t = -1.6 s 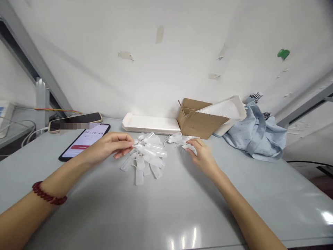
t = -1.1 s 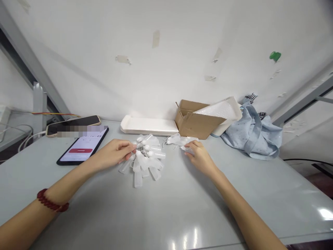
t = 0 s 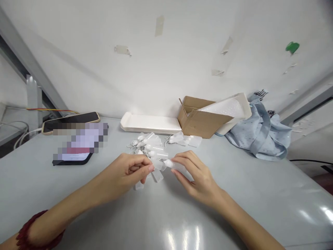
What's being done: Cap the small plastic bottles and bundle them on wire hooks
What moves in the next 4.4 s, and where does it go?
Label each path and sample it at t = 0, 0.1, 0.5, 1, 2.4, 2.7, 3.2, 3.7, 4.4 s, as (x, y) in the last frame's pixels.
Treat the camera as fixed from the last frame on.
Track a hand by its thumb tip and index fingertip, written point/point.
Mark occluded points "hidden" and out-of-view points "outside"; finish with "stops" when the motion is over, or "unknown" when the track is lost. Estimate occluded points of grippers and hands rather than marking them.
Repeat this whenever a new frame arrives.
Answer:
small translucent needle-tip bottle: (175, 166) (175, 166) (174, 171) (172, 172) (171, 175) (170, 175) (170, 176) (170, 177) (143, 163)
left hand: (154, 166)/(150, 178) (155, 166)/(150, 178) (158, 163)/(148, 180) (158, 164)/(149, 180) (158, 169)/(151, 182) (159, 169)/(151, 182) (160, 169)/(151, 182) (159, 171)/(153, 182) (141, 141)/(136, 152)
right hand: (176, 171)/(170, 162) (176, 171)/(170, 163) (177, 176)/(168, 167) (175, 177)/(168, 167) (173, 181)/(165, 174) (172, 181)/(166, 174) (171, 182)/(164, 173) (168, 183)/(163, 174) (173, 159)/(174, 138)

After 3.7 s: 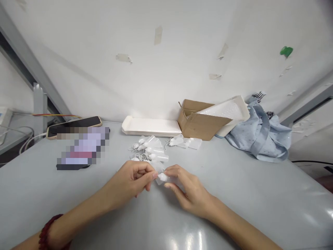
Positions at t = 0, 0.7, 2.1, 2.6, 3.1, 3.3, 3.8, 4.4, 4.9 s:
small translucent needle-tip bottle: (170, 179) (143, 165) hidden hidden hidden hidden hidden hidden hidden
small translucent needle-tip bottle: hidden hidden (175, 166) (172, 172) (172, 174) stops
left hand: (159, 173)/(153, 185) (141, 145)/(136, 155) (157, 169)/(155, 175) (157, 164)/(154, 171) (158, 164)/(154, 173) (157, 165)/(154, 173) (157, 168)/(156, 177) (156, 169)/(155, 177) (159, 170)/(156, 179)
right hand: (169, 185)/(163, 177) (173, 161)/(174, 141) (174, 171)/(169, 161) (173, 178)/(166, 168) (173, 179)/(165, 169) (172, 180)/(165, 170) (173, 181)/(163, 171) (171, 181)/(162, 171) (169, 182)/(162, 172)

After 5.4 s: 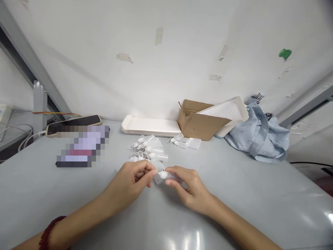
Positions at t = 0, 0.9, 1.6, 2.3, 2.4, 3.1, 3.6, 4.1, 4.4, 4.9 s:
small translucent needle-tip bottle: (171, 176) (149, 163) (137, 167) hidden hidden hidden hidden hidden hidden hidden
small translucent needle-tip bottle: hidden hidden (182, 149) (179, 159) (177, 162) (172, 169) (172, 170) (172, 172) (170, 174) (169, 177)
left hand: (158, 171)/(154, 182) (143, 148)/(134, 164) (140, 143)/(136, 155) (150, 156)/(141, 171) (152, 157)/(144, 172) (154, 161)/(153, 172) (155, 163)/(155, 174) (155, 164)/(153, 176) (156, 168)/(154, 179) (157, 170)/(153, 182)
right hand: (168, 181)/(162, 174) (176, 160)/(175, 148) (180, 156)/(176, 153) (179, 161)/(179, 157) (176, 165)/(176, 161) (173, 173)/(169, 165) (173, 174)/(168, 166) (171, 175)/(167, 168) (170, 179)/(165, 172) (169, 182)/(164, 173)

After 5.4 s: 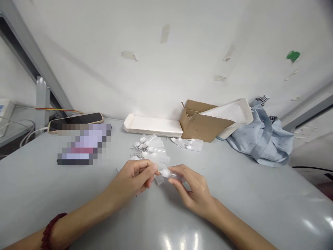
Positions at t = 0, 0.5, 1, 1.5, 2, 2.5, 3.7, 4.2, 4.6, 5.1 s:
small translucent needle-tip bottle: (172, 175) (150, 166) (137, 166) (137, 169) hidden hidden hidden hidden hidden hidden
small translucent needle-tip bottle: hidden hidden hidden (184, 147) (180, 154) (175, 159) (174, 160) (173, 162) (173, 164) (172, 167)
left hand: (159, 165)/(154, 182) (147, 150)/(141, 162) (142, 146)/(139, 153) (141, 145)/(137, 151) (150, 152)/(150, 150) (153, 156)/(151, 168) (155, 160)/(155, 171) (156, 162)/(152, 176) (155, 165)/(152, 178) (156, 168)/(153, 181)
right hand: (172, 181)/(168, 172) (173, 169)/(174, 151) (176, 159)/(176, 151) (188, 148)/(184, 147) (189, 156)/(186, 153) (186, 158)/(182, 158) (184, 158)/(181, 159) (184, 161)/(181, 161) (184, 162)/(182, 165) (182, 164)/(182, 169)

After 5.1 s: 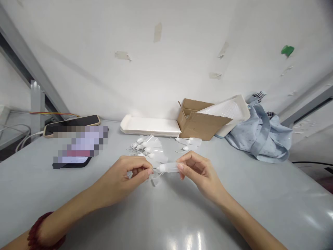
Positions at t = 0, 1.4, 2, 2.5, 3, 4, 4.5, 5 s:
small translucent needle-tip bottle: (169, 167) (167, 168) (167, 166) (165, 169) (167, 165) (125, 143) (123, 149) (124, 150)
small translucent needle-tip bottle: (190, 148) (190, 148) (190, 148) (190, 148) (190, 148) (190, 148) (194, 151) (183, 159)
left hand: (152, 169)/(150, 182) (153, 171)/(150, 182) (152, 169)/(153, 173) (151, 171)/(149, 184) (154, 166)/(155, 172) (119, 142)/(117, 150) (123, 151)/(114, 161) (154, 167)/(154, 166)
right hand: (179, 164)/(178, 169) (175, 165)/(175, 171) (176, 163)/(175, 166) (173, 166)/(173, 171) (177, 161)/(176, 165) (194, 156)/(181, 151) (198, 154)/(186, 149) (183, 159)/(175, 154)

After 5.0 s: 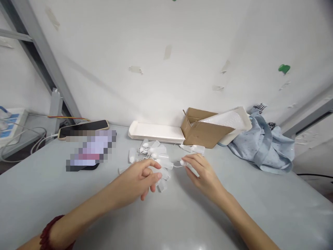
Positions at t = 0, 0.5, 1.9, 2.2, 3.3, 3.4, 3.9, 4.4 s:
small translucent needle-tip bottle: (189, 165) (185, 171) (180, 179) (179, 181) (181, 173) (181, 171) (178, 175) (177, 176)
left hand: (162, 173)/(161, 171) (164, 177)/(160, 190) (160, 186)/(152, 199) (159, 188)/(152, 201) (161, 177)/(163, 185) (161, 178)/(165, 180) (160, 179)/(161, 190) (160, 180)/(162, 191)
right hand: (188, 166)/(181, 161) (184, 176)/(175, 171) (182, 187)/(169, 182) (181, 190)/(166, 186) (181, 174)/(177, 170) (181, 174)/(176, 170) (180, 178)/(174, 175) (178, 178)/(172, 180)

